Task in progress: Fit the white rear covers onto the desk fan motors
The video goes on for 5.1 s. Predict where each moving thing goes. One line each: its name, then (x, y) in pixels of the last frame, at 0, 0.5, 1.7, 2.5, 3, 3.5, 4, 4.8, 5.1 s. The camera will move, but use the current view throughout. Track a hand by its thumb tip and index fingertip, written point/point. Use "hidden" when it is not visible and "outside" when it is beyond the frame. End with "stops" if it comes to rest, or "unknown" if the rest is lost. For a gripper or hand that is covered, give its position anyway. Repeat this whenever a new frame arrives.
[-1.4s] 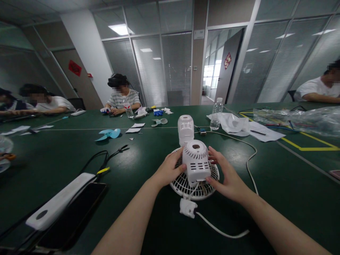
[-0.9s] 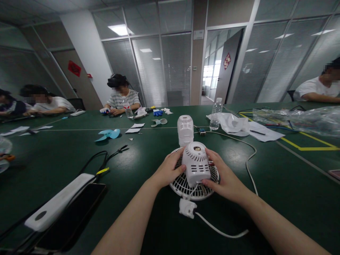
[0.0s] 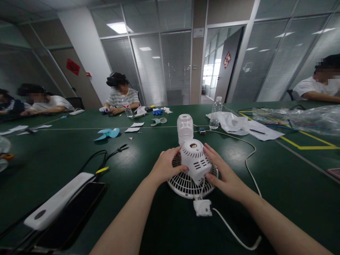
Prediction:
left hand: (187, 166)/(184, 147) (190, 175)/(185, 146) (189, 171)/(184, 144) (187, 171)/(183, 144) (186, 169)/(182, 143) (186, 169)/(182, 144) (186, 168)/(183, 143) (187, 170)/(184, 144) (188, 171)/(189, 151)

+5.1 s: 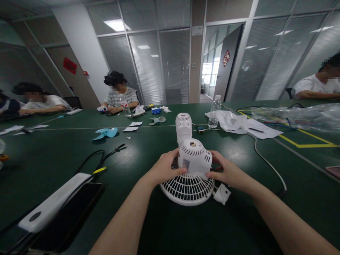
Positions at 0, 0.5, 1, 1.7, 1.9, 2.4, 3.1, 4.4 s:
right hand: (206, 173)/(204, 154) (206, 178)/(203, 160) (203, 170)/(202, 157) (204, 177)/(201, 157) (204, 177)/(201, 158) (203, 175)/(201, 158) (203, 174)/(201, 158) (205, 183)/(204, 163)

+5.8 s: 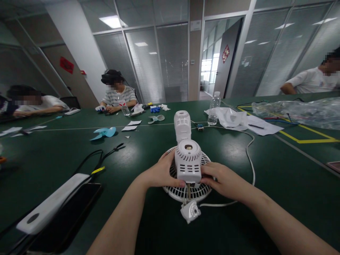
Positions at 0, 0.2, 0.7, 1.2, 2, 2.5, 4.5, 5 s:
white vented rear motor cover: (189, 161) (189, 161) (190, 159) (200, 156) (301, 164) (300, 164) (245, 132) (247, 135)
white desk fan grille with motor and cord: (188, 178) (188, 178) (190, 176) (193, 173) (286, 183) (281, 179) (281, 179) (239, 175)
left hand: (183, 185)/(183, 149) (184, 185)/(184, 150) (186, 187)/(184, 147) (168, 147)/(169, 142) (168, 155)/(170, 150) stops
right hand: (201, 179)/(197, 178) (201, 180)/(198, 178) (199, 184)/(200, 153) (205, 180)/(200, 157) (306, 188)/(294, 167) (300, 169)/(328, 144) (241, 130)/(250, 117) unknown

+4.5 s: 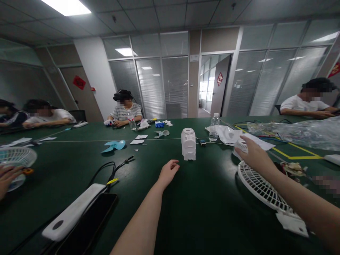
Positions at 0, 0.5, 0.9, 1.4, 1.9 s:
white desk fan grille with motor and cord: (271, 186) (239, 184) (219, 183) (200, 182) (200, 183)

